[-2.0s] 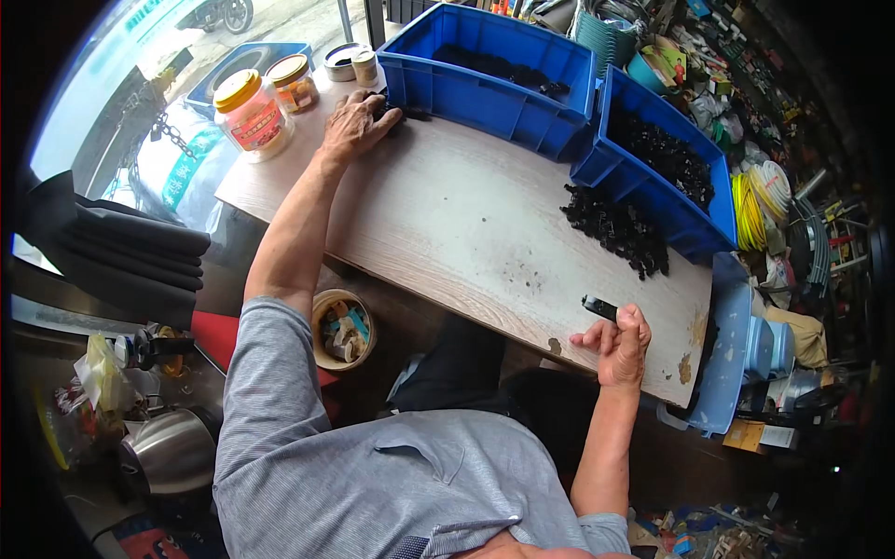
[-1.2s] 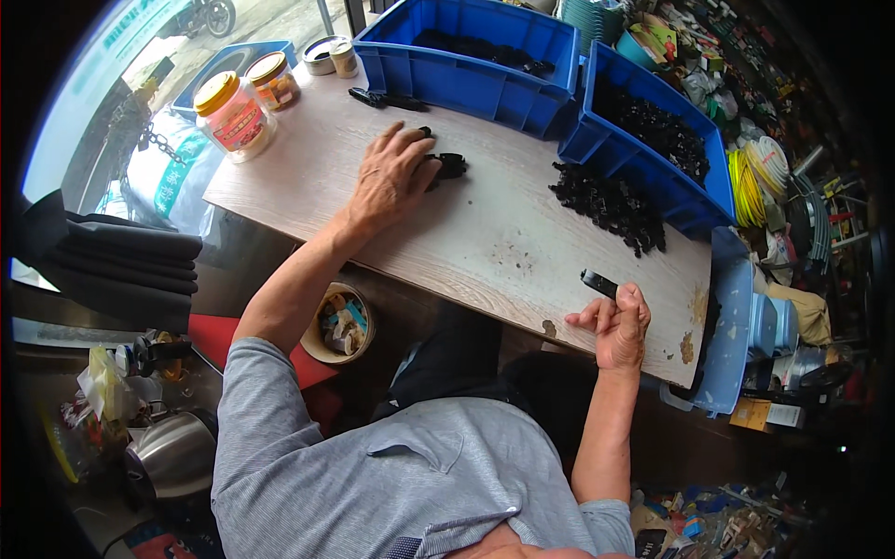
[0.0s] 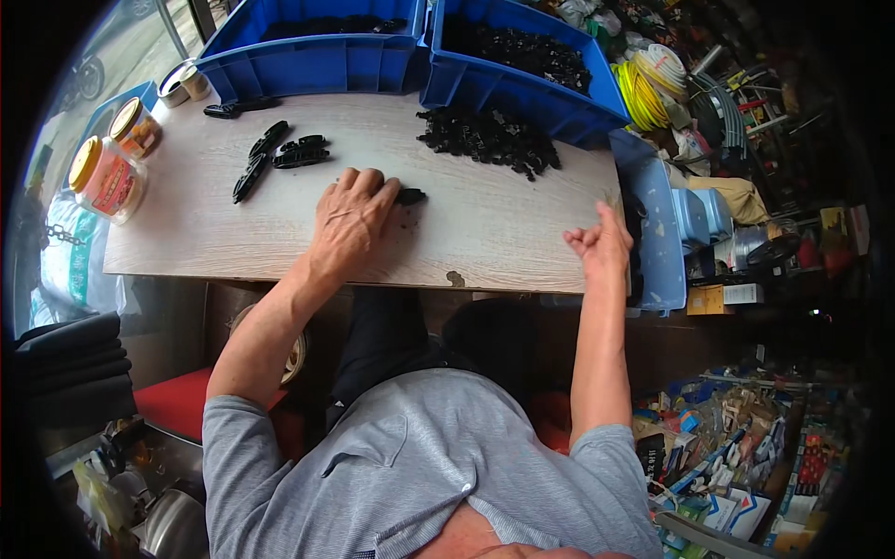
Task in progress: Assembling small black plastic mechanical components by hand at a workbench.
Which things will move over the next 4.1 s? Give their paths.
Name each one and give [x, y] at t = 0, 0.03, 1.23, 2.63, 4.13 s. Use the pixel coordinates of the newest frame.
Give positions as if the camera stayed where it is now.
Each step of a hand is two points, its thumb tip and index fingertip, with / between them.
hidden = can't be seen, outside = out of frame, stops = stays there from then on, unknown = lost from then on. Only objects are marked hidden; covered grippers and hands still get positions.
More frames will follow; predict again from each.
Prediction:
black oblong plastic housing: [403, 197] [409, 197] [410, 195] [424, 198] [484, 225]
left hand: [392, 208]/[395, 185] [400, 207]/[401, 185] [493, 202]/[489, 202] [412, 213]/[416, 193] [481, 219]/[483, 223]
right hand: [605, 201]/[598, 210] [598, 199]/[593, 208] [495, 219]/[498, 214] [509, 212]/[508, 212] [497, 217]/[499, 237]

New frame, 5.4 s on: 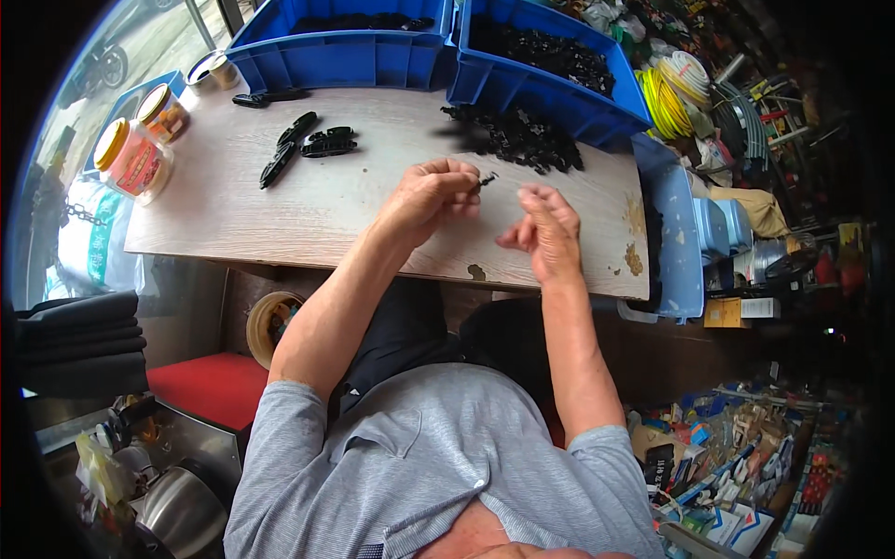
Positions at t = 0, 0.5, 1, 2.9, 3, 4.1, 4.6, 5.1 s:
black oblong plastic housing: [329, 150] [329, 150] [329, 150] [491, 215] [491, 216] [555, 204] hidden hidden
small black clip with spring: [485, 182] [507, 195] [504, 209] [512, 214] [512, 214] hidden hidden hidden
left hand: [473, 177]/[473, 178] [495, 197]/[497, 200] [438, 183]/[440, 167] [505, 226]/[505, 212] [505, 225]/[505, 213] [441, 140]/[439, 125] [441, 149]/[447, 145] [506, 215]/[507, 216]
right hand: [528, 193]/[526, 190] [522, 195]/[519, 192] [515, 205]/[515, 205] [524, 209]/[525, 202] [524, 209]/[525, 202] [580, 207]/[574, 233] [595, 209]/[589, 206] [517, 204]/[516, 203]

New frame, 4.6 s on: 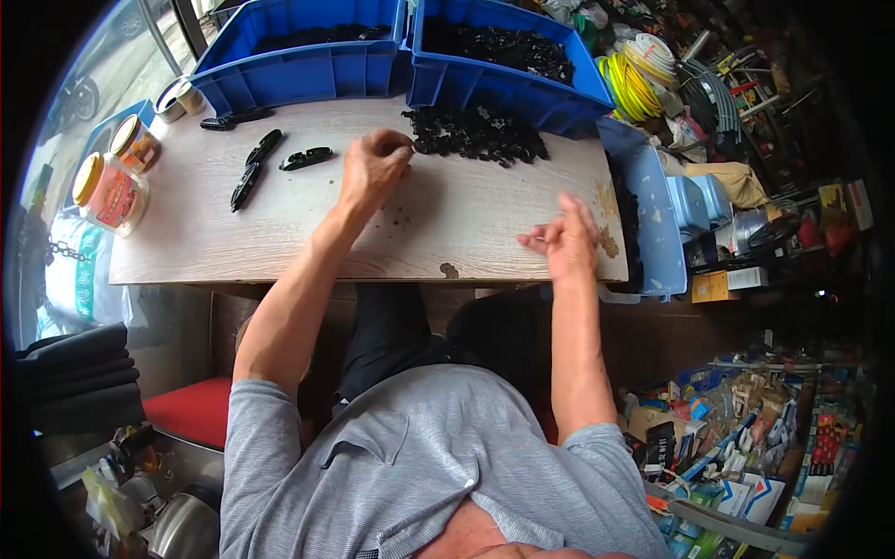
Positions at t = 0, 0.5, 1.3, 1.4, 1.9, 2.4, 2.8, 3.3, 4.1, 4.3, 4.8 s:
black oblong plastic housing: [306, 158] [306, 158] [306, 158] [306, 158] [359, 174] [430, 206] [470, 214] [476, 212] [536, 192] [607, 195] hidden
left hand: [407, 152]/[412, 148] [475, 211]/[476, 212] [381, 182]/[366, 163] [343, 164]/[321, 155] [349, 198]/[353, 182] [429, 215]/[421, 194] [482, 222]/[480, 213] [472, 205]/[473, 210] [418, 150]/[417, 147] [423, 155]/[422, 150] [423, 184]/[431, 178]
right hand: [565, 196]/[560, 194] [485, 200]/[485, 199] [487, 206]/[486, 208] [489, 204]/[488, 207] [489, 201]/[488, 202] [501, 197]/[497, 198] [499, 205]/[500, 200] [495, 200]/[495, 202] [562, 193]/[551, 217] [620, 196]/[605, 212] [547, 194]/[539, 195]

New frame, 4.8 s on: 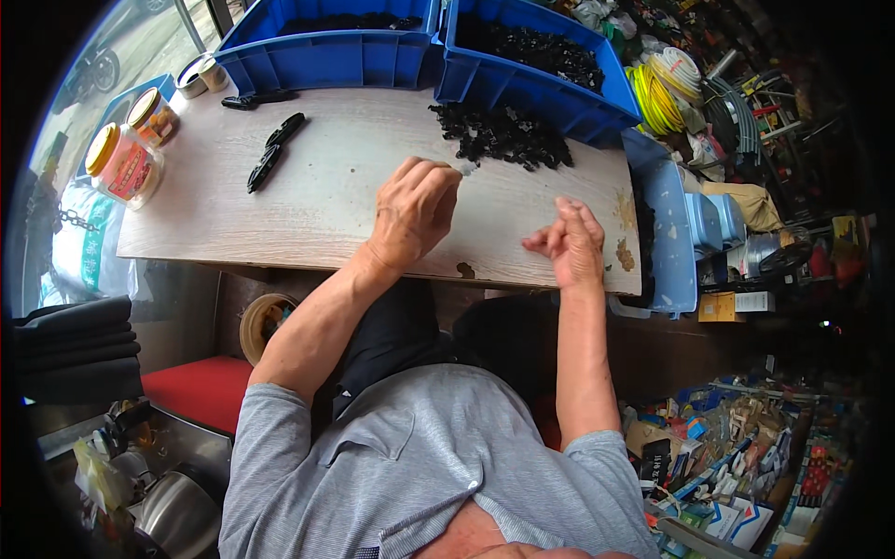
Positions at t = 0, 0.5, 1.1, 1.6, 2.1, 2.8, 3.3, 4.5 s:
black oblong plastic housing: [264, 168] [264, 168] [273, 164] [378, 180] [415, 195] [480, 214] [487, 216] [613, 199]
small black clip with spring: [467, 168] [487, 211] [492, 210] [496, 208] [500, 209] [511, 208] hidden hidden
left hand: [445, 182]/[454, 176] [467, 224]/[478, 216] [270, 167]/[259, 163] [391, 206]/[385, 188] [404, 210]/[406, 186] [472, 224]/[472, 208] [494, 221]/[494, 215] [458, 158]/[459, 149]
right hand: [567, 201]/[559, 202] [496, 206]/[495, 204] [503, 203]/[504, 207] [510, 201]/[509, 206] [513, 204]/[513, 205] [516, 205]/[513, 202] [511, 209]/[512, 206] [627, 204]/[611, 219]

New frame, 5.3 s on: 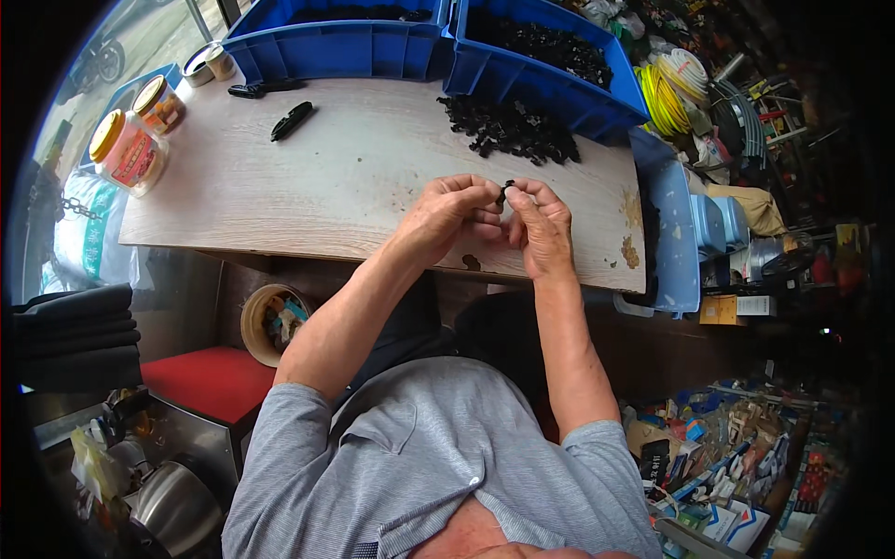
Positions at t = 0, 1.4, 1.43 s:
black oblong plastic housing: [291, 120] [342, 132] [349, 135]
left hand: [493, 192]/[497, 193] [333, 144]/[340, 128] [339, 147]/[345, 131]

